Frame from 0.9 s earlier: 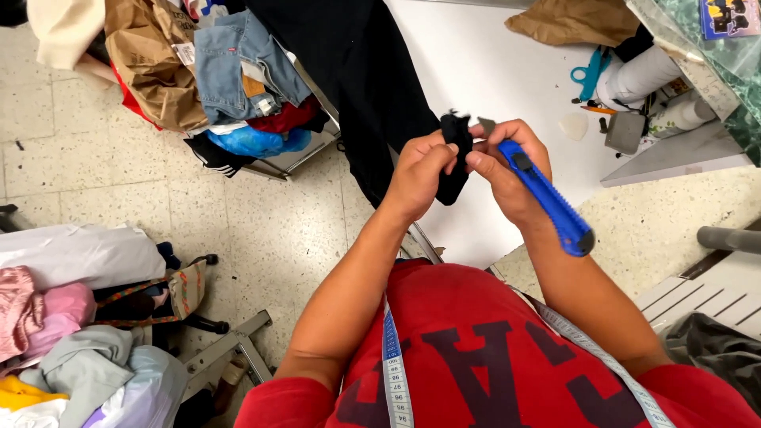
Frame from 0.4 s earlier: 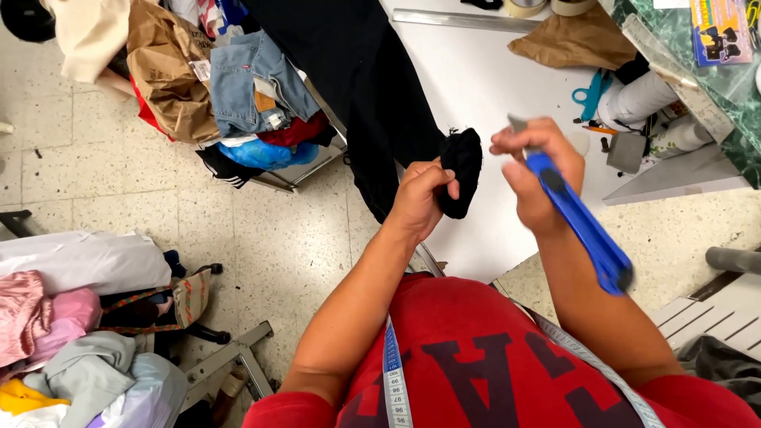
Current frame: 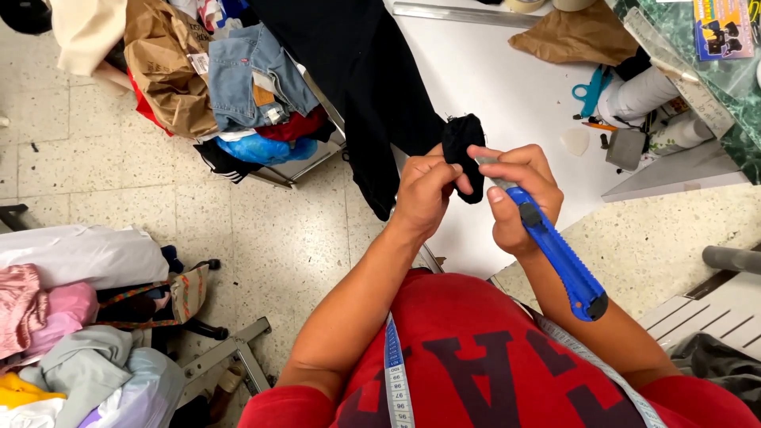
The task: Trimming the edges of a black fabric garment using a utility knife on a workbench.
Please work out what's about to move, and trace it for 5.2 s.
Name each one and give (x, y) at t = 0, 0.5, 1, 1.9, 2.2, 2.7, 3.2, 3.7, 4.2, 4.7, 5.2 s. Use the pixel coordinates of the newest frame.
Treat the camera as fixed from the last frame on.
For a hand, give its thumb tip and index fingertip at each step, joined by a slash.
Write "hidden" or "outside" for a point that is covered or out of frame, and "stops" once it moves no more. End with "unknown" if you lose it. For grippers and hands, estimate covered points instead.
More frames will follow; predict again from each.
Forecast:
blue utility knife: (548, 241) (536, 259) (542, 246) (532, 232) (606, 207) (546, 205) (545, 188) (570, 203) (550, 248) (538, 243) (554, 245)
left hand: (460, 170)/(474, 187) (466, 174)/(479, 196) (460, 179)/(464, 207) (461, 169)/(473, 192) (456, 161)/(469, 185) (468, 171)/(473, 193) (471, 160)/(468, 182) (467, 165)/(469, 185) (474, 159)/(481, 181) (479, 170)/(485, 191) (467, 174)/(464, 199)
right hand: (493, 188)/(480, 171) (497, 202)/(504, 198) (491, 180)/(511, 185) (475, 165)/(490, 181) (545, 131)/(561, 138) (492, 150)/(502, 146) (475, 164)/(491, 150) (494, 166)/(499, 159) (505, 183)/(503, 169) (488, 187)/(502, 185) (506, 197)/(513, 196)

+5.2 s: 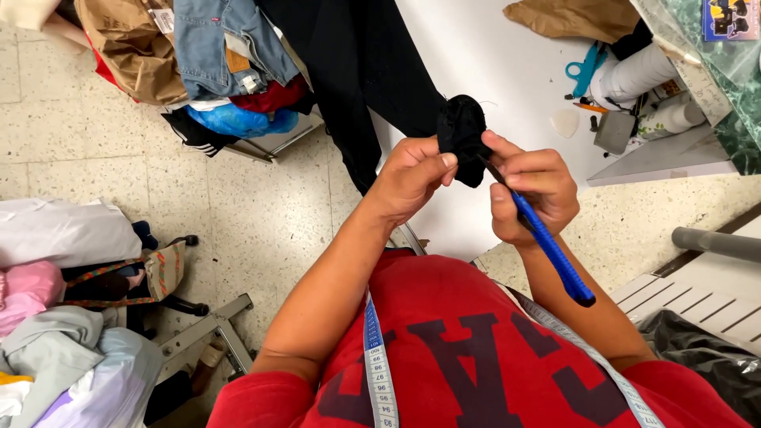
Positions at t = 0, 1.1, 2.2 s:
blue utility knife: (542, 235) (540, 176) (534, 230)
left hand: (455, 156)/(451, 183) (445, 140)/(440, 168) (443, 131)/(448, 164)
right hand: (496, 184)/(503, 182) (459, 131)/(479, 134) (483, 168)/(477, 160)

